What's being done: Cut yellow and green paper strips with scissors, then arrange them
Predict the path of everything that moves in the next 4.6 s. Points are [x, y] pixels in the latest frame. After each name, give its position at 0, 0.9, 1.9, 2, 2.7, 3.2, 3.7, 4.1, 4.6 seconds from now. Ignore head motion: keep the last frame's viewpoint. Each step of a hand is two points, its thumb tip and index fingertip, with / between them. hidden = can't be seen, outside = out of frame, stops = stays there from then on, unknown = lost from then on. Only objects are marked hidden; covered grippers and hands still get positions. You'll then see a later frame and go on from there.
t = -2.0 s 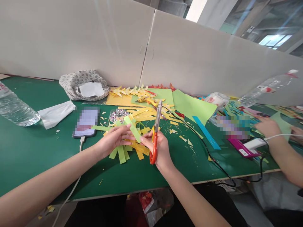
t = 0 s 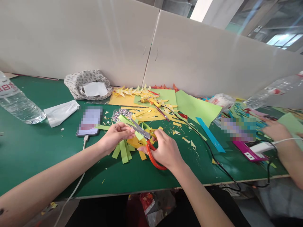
scissors with orange and yellow handles: [148, 137] [153, 132] [148, 136] stops
light green paper strip: [131, 126] [132, 127] [127, 117] stops
left hand: [134, 131]/[131, 130] [135, 131]/[131, 130] [132, 127]/[129, 125] [132, 128]/[128, 125] [132, 128]/[129, 126] stops
right hand: [142, 145]/[153, 141] [146, 139]/[157, 140] [144, 143]/[152, 137] stops

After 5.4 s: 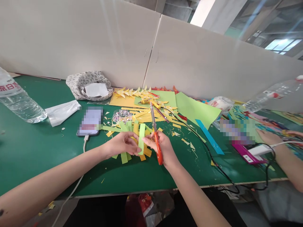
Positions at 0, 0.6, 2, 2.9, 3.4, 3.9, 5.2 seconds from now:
scissors with orange and yellow handles: [156, 133] [167, 130] [148, 138] [148, 138] [148, 139] [150, 136] [148, 139]
light green paper strip: [142, 139] [141, 137] [132, 127] [132, 128] [133, 128] [133, 127] [134, 129]
left hand: [141, 151]/[140, 143] [136, 134]/[133, 135] [133, 130]/[131, 130] [134, 129]/[131, 130] [134, 129]/[132, 130] [134, 129]/[131, 130] [135, 131]/[133, 131]
right hand: [144, 139]/[151, 138] [152, 134]/[159, 133] [144, 145]/[152, 138] [144, 145]/[152, 140] [143, 146]/[153, 144] [145, 143]/[152, 136] [143, 145]/[153, 142]

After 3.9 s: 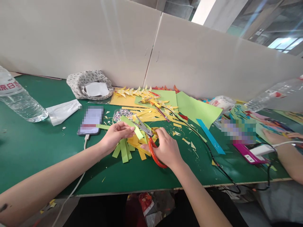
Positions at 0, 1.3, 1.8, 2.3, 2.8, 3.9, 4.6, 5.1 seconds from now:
light green paper strip: [133, 126] [134, 128] [134, 127] [135, 128] [135, 128] [135, 128] [135, 128] [138, 134]
left hand: [134, 128]/[131, 129] [136, 130]/[133, 130] [135, 130]/[132, 131] [135, 132]/[134, 131] [136, 131]/[133, 131] [136, 132]/[134, 130] [136, 132]/[133, 132] [139, 137]/[137, 134]
right hand: [145, 142]/[152, 135] [143, 144]/[154, 141] [145, 142]/[154, 132] [144, 143]/[154, 136] [144, 143]/[156, 141] [145, 141]/[155, 137] [150, 138]/[158, 134] [143, 145]/[149, 141]

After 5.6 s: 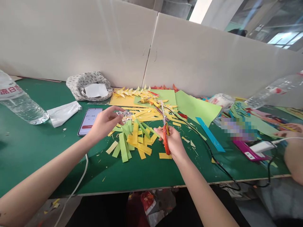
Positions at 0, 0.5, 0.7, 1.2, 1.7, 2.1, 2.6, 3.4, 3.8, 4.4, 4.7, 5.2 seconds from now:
scissors with orange and yellow handles: [165, 127] [175, 121] [173, 124] [165, 127] [174, 125] [180, 125] [161, 132] [158, 131] [162, 131] [160, 130] [156, 132] [159, 131]
long light green paper strip: hidden hidden hidden [145, 119] [152, 130] [158, 125] [148, 132] [143, 130] [147, 136] [142, 137] [142, 140] [145, 138]
left hand: [123, 115]/[125, 112] [112, 127]/[111, 128] [113, 124]/[113, 126] [135, 124]/[136, 122] [132, 138]/[133, 136] [119, 130]/[121, 126] [146, 144]/[147, 124] [143, 144]/[143, 132] [143, 152]/[144, 134] [142, 148]/[143, 131] [142, 151]/[145, 130] [143, 151]/[145, 132]
right hand: [156, 130]/[160, 130] [164, 125]/[168, 126] [163, 126]/[165, 127] [155, 131]/[159, 131] [161, 127]/[168, 128] [164, 126]/[171, 127] [146, 139]/[154, 136] [145, 136]/[153, 134] [148, 135]/[156, 133] [147, 134]/[154, 135] [143, 137]/[151, 135] [145, 136]/[154, 134]

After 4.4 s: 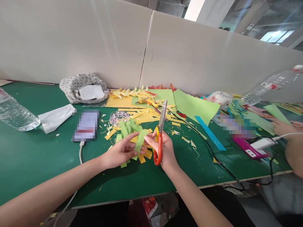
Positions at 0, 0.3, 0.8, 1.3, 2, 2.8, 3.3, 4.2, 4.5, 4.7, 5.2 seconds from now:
scissors with orange and yellow handles: [160, 132] [155, 134] [158, 133] [161, 132] [168, 127] [173, 125] [167, 128] [155, 133] [150, 136] [147, 138] [145, 139]
long light green paper strip: [141, 141] [141, 144] [143, 142] [144, 144] [147, 144] [146, 139] [142, 134] [133, 129] [128, 124] [125, 121] [125, 121]
left hand: [141, 152]/[141, 133] [140, 155]/[143, 133] [142, 155]/[143, 134] [142, 155]/[144, 134] [142, 158]/[145, 135] [139, 148]/[140, 130] [131, 131]/[130, 122] [136, 138]/[134, 134] [134, 134]/[132, 131] stops
right hand: [146, 137]/[153, 137] [141, 140]/[150, 138] [143, 139]/[153, 136] [145, 137]/[155, 136] [153, 131]/[162, 131] [157, 129]/[165, 129] [154, 137]/[161, 132] [139, 140]/[149, 138] [141, 143]/[148, 138] [143, 146]/[151, 138] [140, 148]/[148, 139]

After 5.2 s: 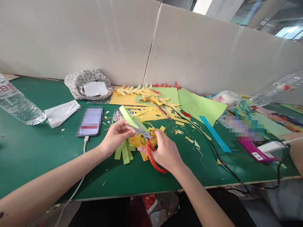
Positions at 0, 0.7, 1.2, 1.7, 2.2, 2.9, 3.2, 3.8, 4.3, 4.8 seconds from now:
long light green paper strip: [129, 119] [128, 118] [127, 118] [128, 119] [129, 123] [132, 125] [133, 127] [135, 130] [138, 133] [138, 134]
left hand: [137, 131]/[135, 127] [136, 131]/[135, 128] [136, 131]/[134, 129] [131, 124]/[129, 124] [133, 126]/[131, 128] [135, 129]/[135, 130] [138, 132]/[136, 132] [139, 137]/[136, 136] [138, 132]/[136, 131] [133, 124]/[132, 128]
right hand: [144, 146]/[152, 138] [143, 146]/[154, 145] [143, 146]/[154, 146] [144, 145]/[156, 146] [143, 145]/[153, 146] [144, 146]/[155, 148] [142, 146]/[152, 147] [143, 145]/[154, 147] [142, 147]/[148, 143] [144, 148]/[149, 143]

